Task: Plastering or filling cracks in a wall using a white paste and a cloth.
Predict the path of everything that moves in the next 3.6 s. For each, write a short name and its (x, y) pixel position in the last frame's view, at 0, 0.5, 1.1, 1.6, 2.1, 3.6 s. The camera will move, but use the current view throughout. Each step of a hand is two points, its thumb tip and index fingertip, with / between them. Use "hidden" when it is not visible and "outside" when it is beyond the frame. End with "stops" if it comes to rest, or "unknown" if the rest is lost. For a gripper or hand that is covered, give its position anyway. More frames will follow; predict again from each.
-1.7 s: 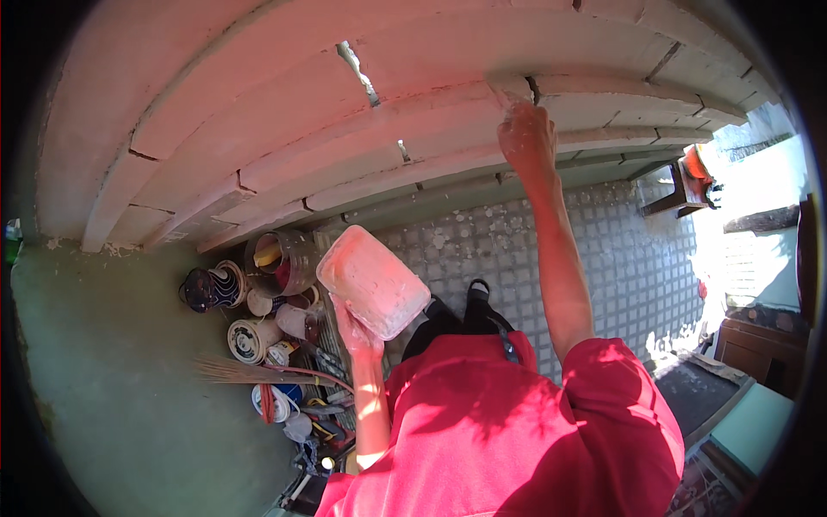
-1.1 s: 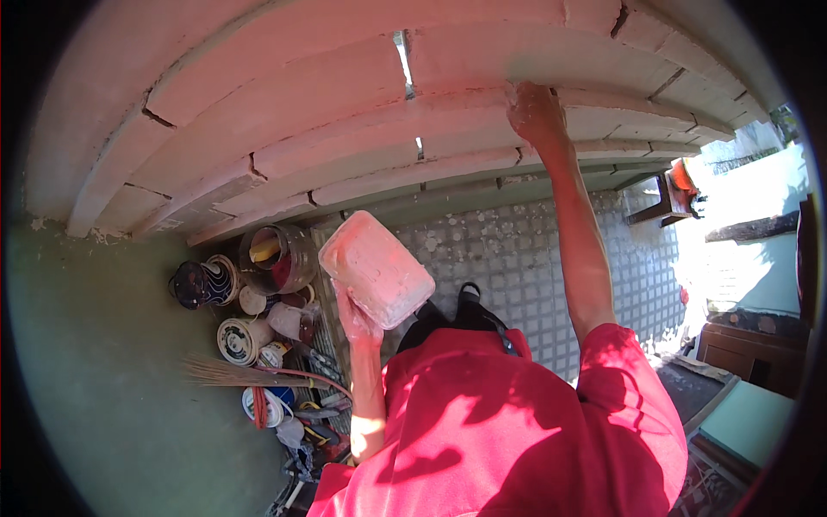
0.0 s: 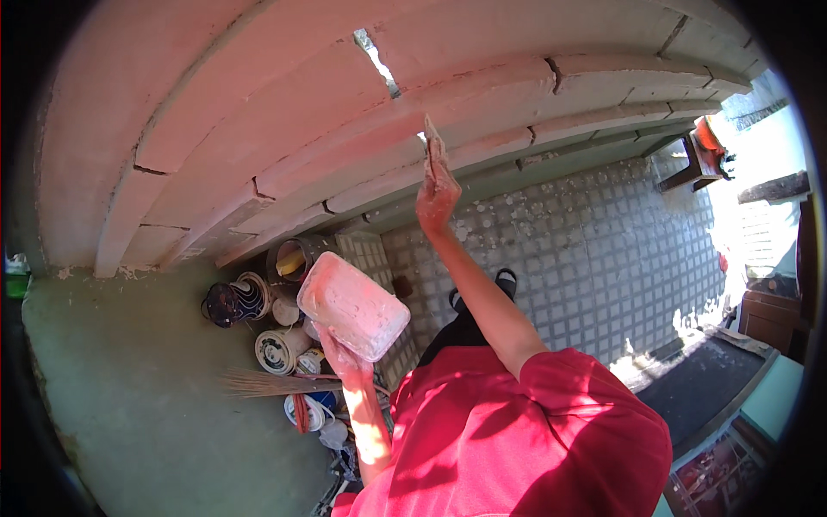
rectangular plastic tub of paste: (354, 306) (366, 299) (376, 304) (376, 315) (329, 317) hidden
paste-covered putty scraper: (433, 140) (444, 125) (412, 143) (492, 113) (513, 105) (394, 139)
left hand: (314, 327)/(325, 302) (325, 319)/(338, 294) (337, 326)/(345, 299) (340, 340)/(349, 311) (296, 345)/(306, 316) unknown
right hand: (431, 163)/(437, 142) (436, 155)/(436, 130) (418, 174)/(415, 146) (485, 144)/(489, 113) (507, 131)/(507, 111) (397, 171)/(388, 146)

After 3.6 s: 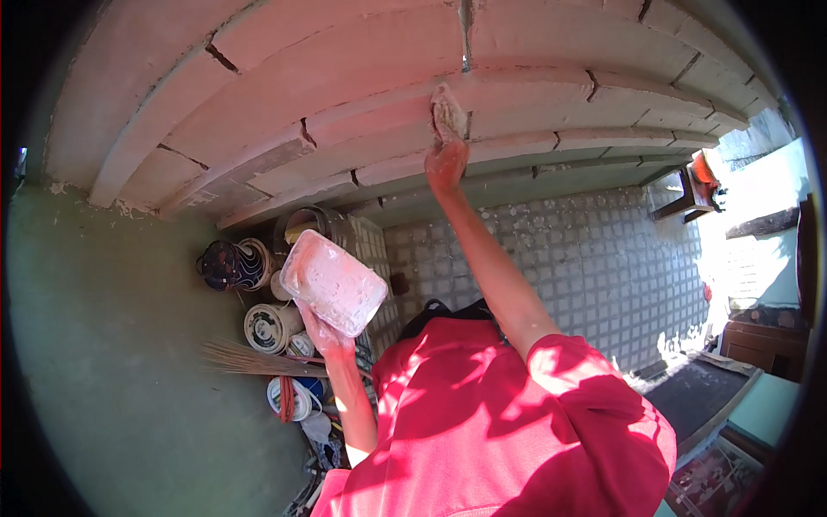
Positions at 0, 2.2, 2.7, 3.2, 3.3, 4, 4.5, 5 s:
rectangular plastic tub of paste: hidden (373, 241) (353, 254) (332, 267) (332, 266) (318, 276) (317, 266) (329, 256)
paste-covered putty scraper: (447, 112) (523, 82) (494, 109) (505, 108) (472, 113) (413, 123) (450, 116) (472, 111)
right hand: (444, 142)/(441, 117) (535, 105)/(531, 87) (484, 129)/(488, 108) (490, 127)/(498, 109) (461, 128)/(468, 109) (413, 150)/(407, 126) (445, 143)/(446, 120) (468, 136)/(468, 117)

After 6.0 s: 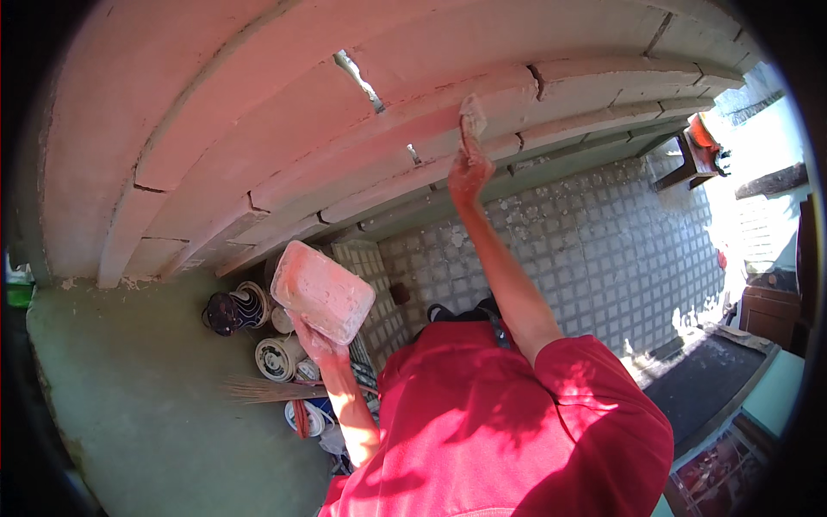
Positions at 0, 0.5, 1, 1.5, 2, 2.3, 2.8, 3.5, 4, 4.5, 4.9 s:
rectangular plastic tub of paste: (323, 292) (325, 287) (328, 287) (330, 286) (316, 297) (311, 298) (305, 308) (295, 325) (288, 336) (288, 337) (297, 342)
paste-covered putty scraper: (472, 120) (512, 106) (523, 102) (531, 97) (525, 108) (423, 152) (432, 135) (342, 176) (385, 151) (549, 114) (423, 147)
right hand: (466, 144)/(467, 123) (501, 130)/(508, 112) (511, 123)/(517, 102) (525, 122)/(531, 104) (512, 133)/(518, 120) (436, 170)/(435, 163) (427, 163)/(427, 141) (349, 204)/(340, 183) (382, 178)/(382, 158) (548, 126)/(551, 109) (440, 166)/(438, 151)

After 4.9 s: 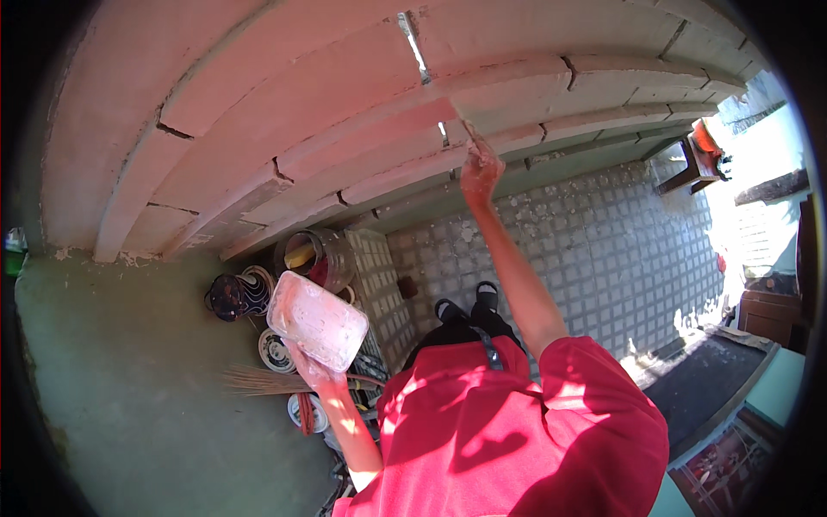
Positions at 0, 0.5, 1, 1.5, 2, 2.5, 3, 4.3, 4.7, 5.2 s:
rectangular plastic tub of paste: (318, 321) (334, 333) (343, 331) (307, 346) (297, 340) (322, 297) (350, 286) (353, 277) (324, 288) (304, 319)
paste-covered putty scraper: (465, 124) (485, 110) (498, 106) (335, 177) (308, 181) (313, 281) (344, 286) (354, 279) (410, 177) (348, 168)
left hand: (285, 343)/(296, 317) (301, 357)/(308, 330) (312, 359)/(315, 331) (279, 371)/(285, 345) (267, 363)/(279, 340) (291, 313)/(306, 292) (322, 298)/(329, 278) (322, 284)/(333, 269) (293, 300)/(305, 281) (274, 334)/(284, 316)
right hand: (480, 144)/(479, 130) (482, 142)/(482, 115) (483, 135)/(489, 112) (346, 197)/(336, 176) (312, 204)/(309, 192) (322, 293)/(320, 265) (360, 288)/(361, 277) (363, 273)/(355, 254) (412, 193)/(415, 176) (345, 188)/(343, 171)

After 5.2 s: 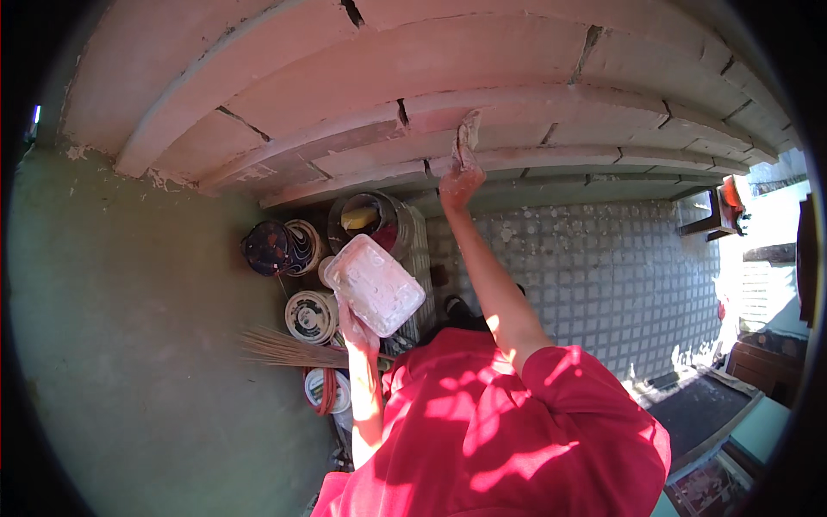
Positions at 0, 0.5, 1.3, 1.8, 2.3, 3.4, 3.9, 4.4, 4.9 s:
rectangular plastic tub of paste: (375, 284) (366, 289) (355, 297) (352, 301) (356, 300) (351, 307) (351, 305) (359, 297) (368, 283)
paste-covered putty scraper: (468, 134) (507, 131) (435, 148) (433, 147) (432, 144) (415, 149) (418, 147) (437, 142) (436, 159)
left hand: (337, 296)/(348, 278) (331, 303)/(337, 285) (319, 310)/(328, 292) (318, 316)/(325, 299) (321, 313)/(326, 296) (317, 321)/(323, 303) (317, 322)/(325, 301) (321, 311)/(333, 294) (329, 295)/(341, 274)
right hand: (459, 153)/(462, 135) (493, 147)/(502, 130) (442, 173)/(440, 149) (442, 170)/(437, 148) (443, 160)/(440, 137) (416, 172)/(417, 149) (429, 166)/(428, 149) (439, 159)/(439, 141) (438, 169)/(436, 158)

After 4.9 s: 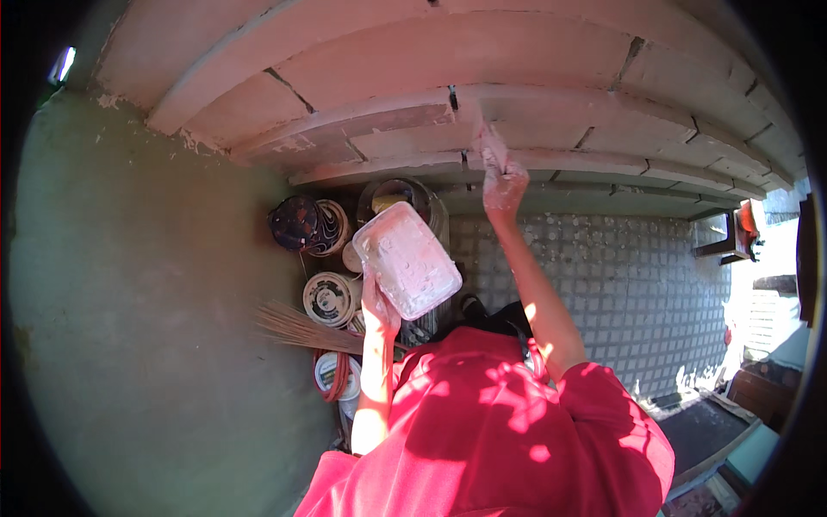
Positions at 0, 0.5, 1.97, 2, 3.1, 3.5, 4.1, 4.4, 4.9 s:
rectangular plastic tub of paste: (407, 260) (455, 232) (445, 239) (441, 239) (401, 282) stops
paste-covered putty scraper: (491, 145) (467, 227) (545, 168) (549, 163) (521, 129) (550, 128) (530, 114) (482, 126) (494, 120)
left hand: (365, 267)/(379, 248) (417, 233)/(431, 218) (406, 241)/(419, 228) (402, 242)/(415, 228) (364, 290)/(375, 275) (359, 293)/(369, 279) (360, 295)/(370, 280) unknown
right hand: (492, 155)/(491, 144) (488, 241)/(490, 232) (545, 181)/(545, 166) (549, 172)/(549, 158) (509, 139)/(517, 120) (535, 146)/(542, 127) (522, 133)/(526, 115) (478, 150)/(479, 125) (487, 144)/(489, 123)

